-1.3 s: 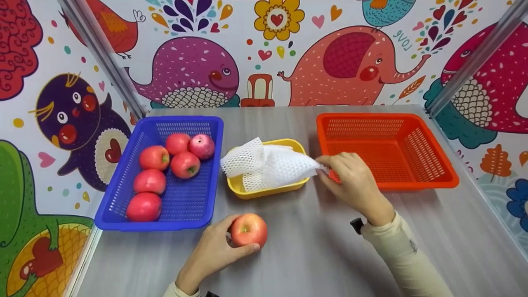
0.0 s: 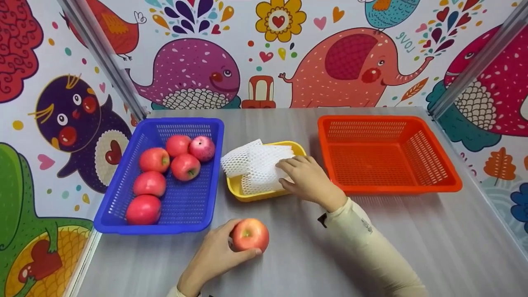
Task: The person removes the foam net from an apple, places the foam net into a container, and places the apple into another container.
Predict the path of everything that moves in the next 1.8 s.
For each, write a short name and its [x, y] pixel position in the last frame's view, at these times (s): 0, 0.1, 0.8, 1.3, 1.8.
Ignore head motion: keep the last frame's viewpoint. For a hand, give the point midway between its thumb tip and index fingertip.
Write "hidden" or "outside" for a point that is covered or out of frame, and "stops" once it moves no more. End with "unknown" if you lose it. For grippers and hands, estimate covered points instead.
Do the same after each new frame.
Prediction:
red-yellow apple: [250, 235] [251, 235] [252, 236] [251, 235] [223, 201]
left hand: [253, 238] [254, 239] [256, 239] [254, 237] [227, 205]
right hand: [279, 177] [281, 176] [299, 195] [305, 199] [308, 201]

